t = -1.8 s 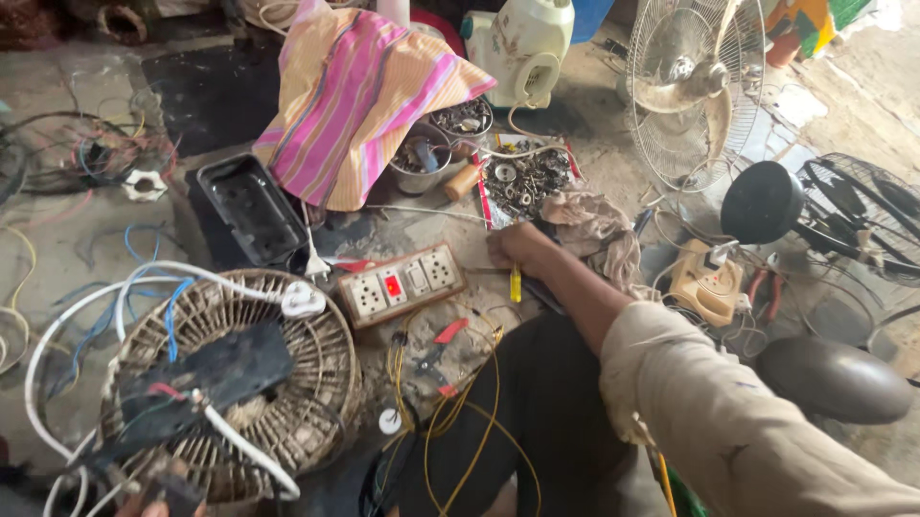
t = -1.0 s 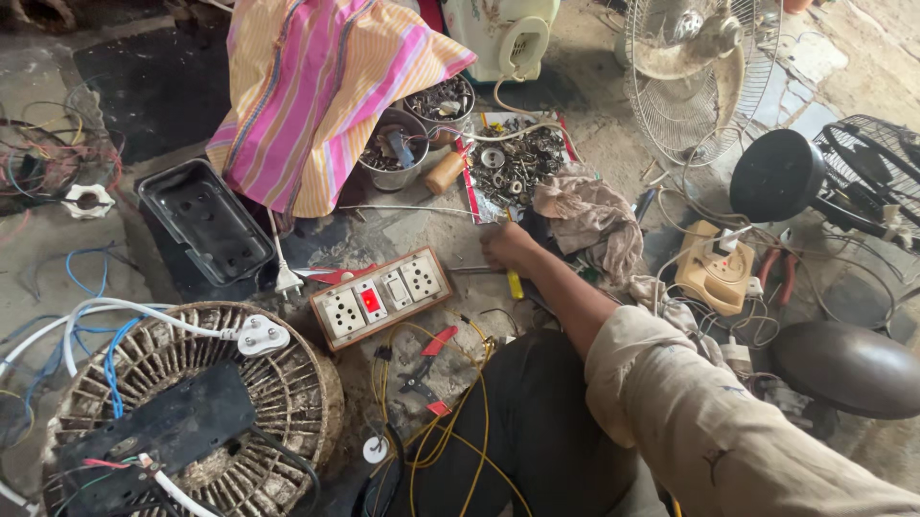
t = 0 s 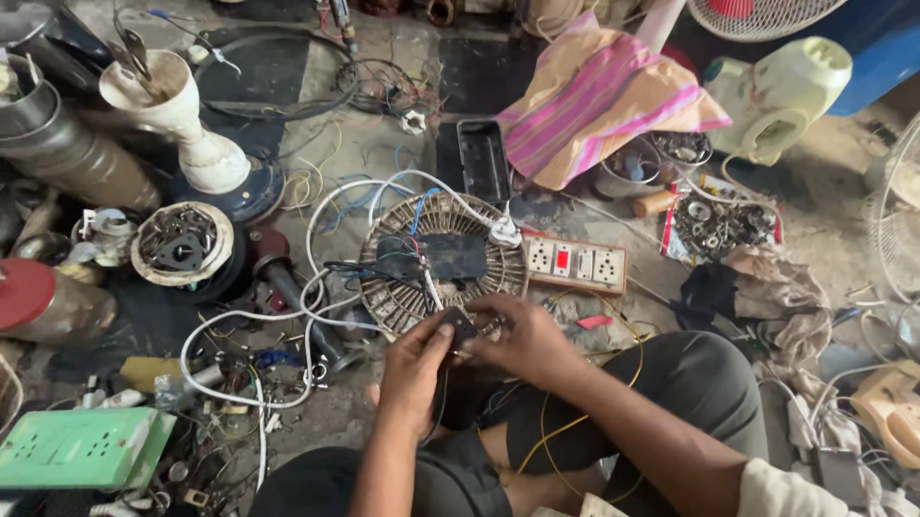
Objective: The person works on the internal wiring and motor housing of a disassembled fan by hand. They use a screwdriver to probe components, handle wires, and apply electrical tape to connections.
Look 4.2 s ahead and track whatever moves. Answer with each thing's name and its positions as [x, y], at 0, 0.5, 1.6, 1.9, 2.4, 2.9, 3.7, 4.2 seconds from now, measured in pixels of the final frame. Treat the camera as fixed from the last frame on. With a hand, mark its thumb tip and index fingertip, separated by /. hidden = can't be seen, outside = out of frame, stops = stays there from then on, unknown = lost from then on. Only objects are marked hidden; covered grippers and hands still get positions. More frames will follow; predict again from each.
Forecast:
small black switch box: [457, 326] [450, 321] [446, 317] [444, 319] [447, 320] [455, 319] [374, 297] [413, 285]
black cord: [440, 402] [431, 407] hidden hidden hidden hidden [413, 412] [416, 401]
left hand: [449, 327]/[457, 311] [439, 325]/[449, 304] [453, 327]/[453, 309] [453, 326]/[454, 313] [456, 329]/[460, 317] [455, 324]/[460, 315] [374, 300]/[376, 292] [411, 290]/[410, 273]
right hand: [474, 342]/[473, 306] [456, 347]/[463, 310] [456, 321]/[464, 310] [455, 326]/[465, 316] [466, 333]/[463, 316] [486, 307]/[478, 288] [522, 310]/[519, 297] [512, 276]/[506, 276]

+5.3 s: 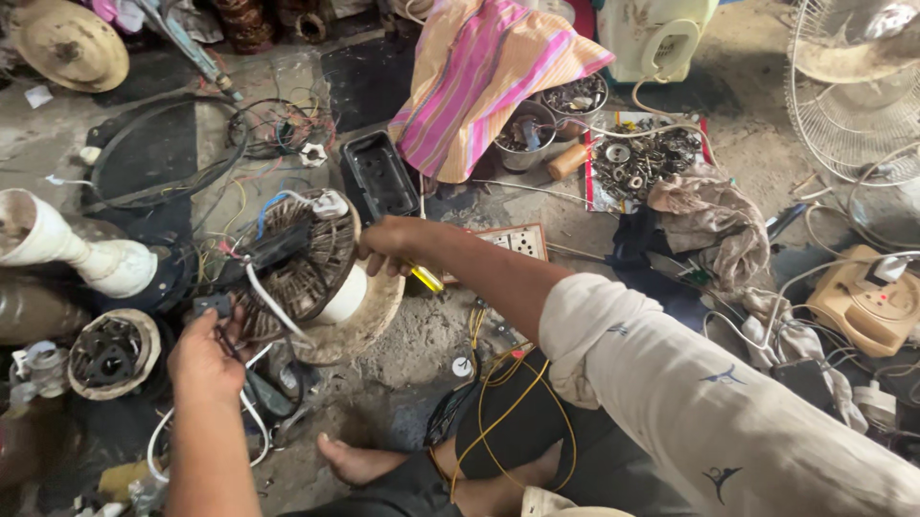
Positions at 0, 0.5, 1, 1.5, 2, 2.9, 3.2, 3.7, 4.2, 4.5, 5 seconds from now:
yellow-handled screwdriver: [425, 279] [412, 275] [411, 259] [412, 258] [415, 262] [468, 292] hidden hidden hidden hidden hidden
small black switch box: [211, 306] [189, 307] [182, 310] [194, 310] [194, 311] [241, 319] [233, 325] [231, 326] [256, 328] [263, 338] [373, 329]
round ribbed fan base with wiring: [298, 266] [278, 261] [274, 263] [278, 262] [266, 272] [293, 279] [309, 274] stops
black cord: [287, 402] [276, 401] [278, 397] [279, 393] [286, 403] [327, 420] [320, 427] [332, 403] [355, 402] [366, 407] hidden
left hand: [210, 312]/[217, 304] [190, 314]/[197, 307] [182, 314]/[190, 308] [193, 314]/[205, 304] [193, 317]/[196, 309] [240, 327]/[241, 315] [232, 332]/[235, 318] [229, 338]/[237, 326] [252, 336]/[260, 322] [270, 340]/[271, 327] [372, 339]/[370, 321]
right hand: [364, 248]/[363, 259] [350, 247]/[350, 260] [342, 240]/[343, 257] [347, 242]/[345, 253] [351, 244]/[351, 257] [413, 266]/[406, 277] [420, 258]/[419, 253] [397, 265]/[403, 259] [568, 200]/[584, 198] [602, 228]/[611, 228] [395, 360]/[375, 307]

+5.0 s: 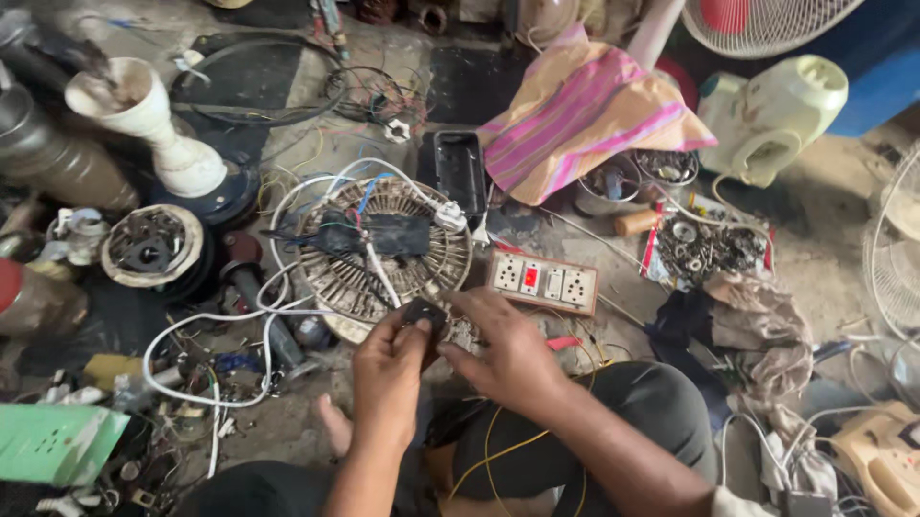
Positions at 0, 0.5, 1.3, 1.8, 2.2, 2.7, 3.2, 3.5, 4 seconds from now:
small black switch box: [424, 316] [421, 322] [429, 311] [434, 309] [434, 307] [435, 314] [434, 313] [442, 317] [448, 316]
left hand: [422, 325]/[421, 307] [412, 323]/[428, 305] [420, 311]/[441, 297] [423, 307]/[445, 297] [423, 316]/[447, 306] [433, 317]/[452, 310] stops
right hand: [452, 352]/[452, 294] [427, 352]/[412, 296] [432, 333]/[414, 289] [434, 334]/[421, 287] [441, 329]/[425, 281] [441, 339]/[424, 293] [442, 338]/[412, 287] [451, 341]/[427, 301] [449, 311]/[445, 302]

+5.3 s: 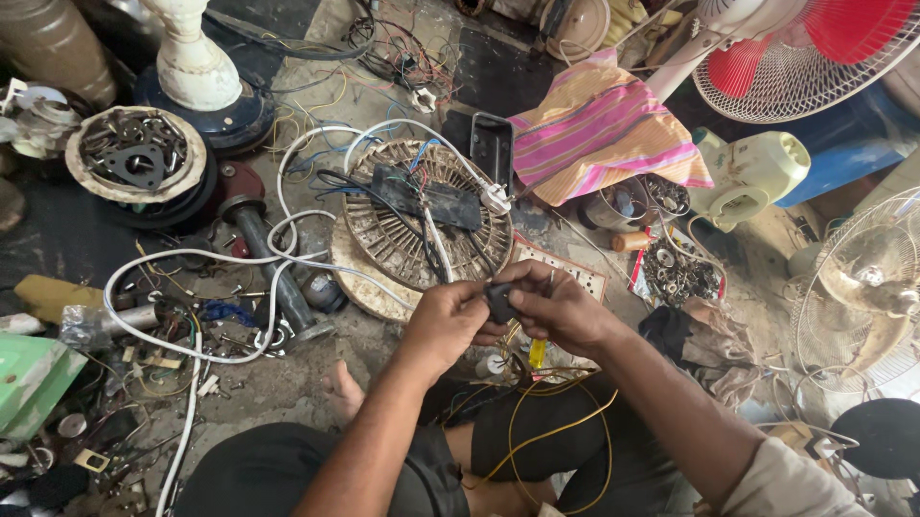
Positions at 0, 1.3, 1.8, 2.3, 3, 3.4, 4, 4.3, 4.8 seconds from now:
yellow-handled screwdriver: [538, 350] [564, 376] hidden hidden [539, 404] [542, 394] [539, 389] stops
small black switch box: [500, 303] [519, 323] [511, 315] [509, 316] [496, 314] stops
black cord: [431, 258] [433, 268] [434, 266] [435, 266] [425, 268] stops
left hand: [489, 299]/[502, 294] [500, 319]/[516, 308] [491, 315]/[504, 307] [490, 314]/[502, 309] [488, 309]/[497, 315] [493, 313]/[496, 312] [493, 320]/[507, 313] [485, 320]/[501, 307] [488, 338]/[506, 308]
right hand: [513, 298]/[501, 284] [529, 314]/[515, 309] [513, 337]/[515, 288] [508, 336]/[508, 292] [527, 330]/[517, 324] [520, 323]/[511, 321] stops

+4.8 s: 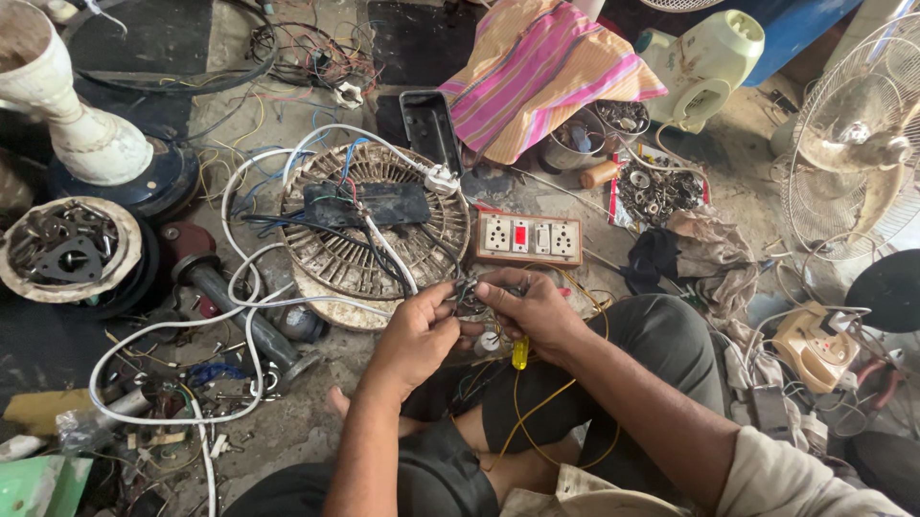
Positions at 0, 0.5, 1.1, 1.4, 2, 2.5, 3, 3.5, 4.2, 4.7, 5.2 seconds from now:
yellow-handled screwdriver: [520, 352] [516, 352] [514, 350] [510, 358] [506, 362] [500, 366] [518, 373] hidden hidden hidden hidden
small black switch box: [466, 297] [465, 296] [461, 294] [463, 294] [464, 292] [474, 291] [499, 310] [423, 351] stops
black cord: [388, 266] [389, 265] [390, 262] [391, 263] [389, 262] [390, 263] [421, 319] [361, 397] stops
left hand: [456, 320]/[468, 284] [456, 313]/[466, 277] [447, 301]/[461, 282] [448, 303]/[460, 280] [441, 295]/[444, 297] [418, 285]/[426, 291] [385, 281]/[394, 279] [323, 279]/[309, 276] [233, 390]/[223, 377] [280, 363]/[275, 354] [276, 362]/[270, 356]
right hand: [482, 289]/[478, 288] [480, 288]/[473, 293] [472, 304]/[471, 295] [474, 302]/[472, 297] [473, 299]/[473, 300] [480, 290]/[482, 294] [493, 305]/[491, 309] [427, 351]/[429, 344] [441, 338]/[439, 335] [438, 360]/[424, 361] [449, 341]/[440, 339]

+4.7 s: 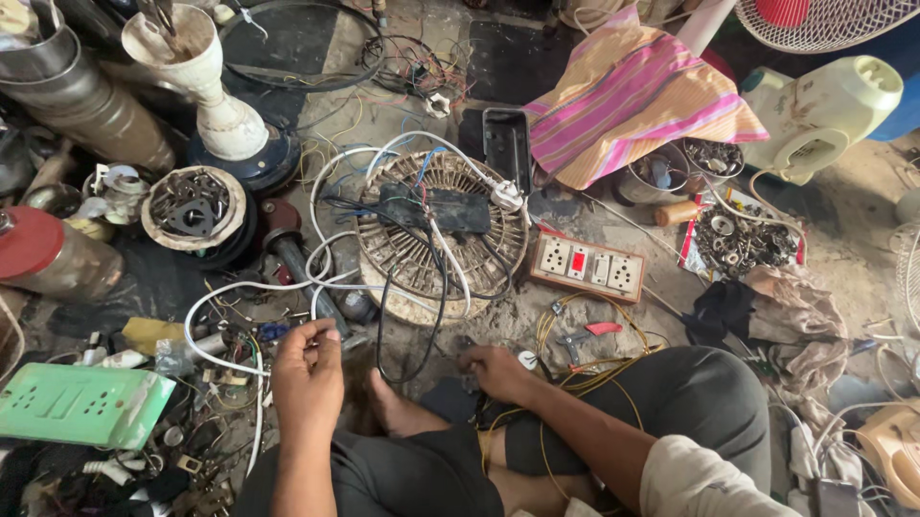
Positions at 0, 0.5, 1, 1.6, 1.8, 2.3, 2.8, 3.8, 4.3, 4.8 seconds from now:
yellow-handled screwdriver: hidden hidden [544, 399] [566, 426] hidden hidden hidden hidden hidden hidden
small white solder spool: [526, 360] [526, 360] [526, 360] [526, 360] [526, 360] [526, 360] [515, 363] [500, 347] [510, 330] [510, 330]
left hand: [333, 333]/[330, 325] [329, 332]/[326, 326] [330, 328]/[326, 320] [363, 328]/[359, 318] [366, 328]/[362, 319] [515, 431]/[492, 369] [535, 446]/[532, 405] [517, 507]/[536, 459] [430, 460]/[428, 435] [424, 454]/[437, 438]
right hand: [475, 366]/[463, 363] [489, 350]/[481, 346] [566, 334]/[556, 327] [538, 514]/[511, 496] outside [531, 502]/[505, 487] [597, 376]/[580, 357] [507, 361]/[503, 336] [534, 335]/[527, 308] [497, 406]/[482, 396]

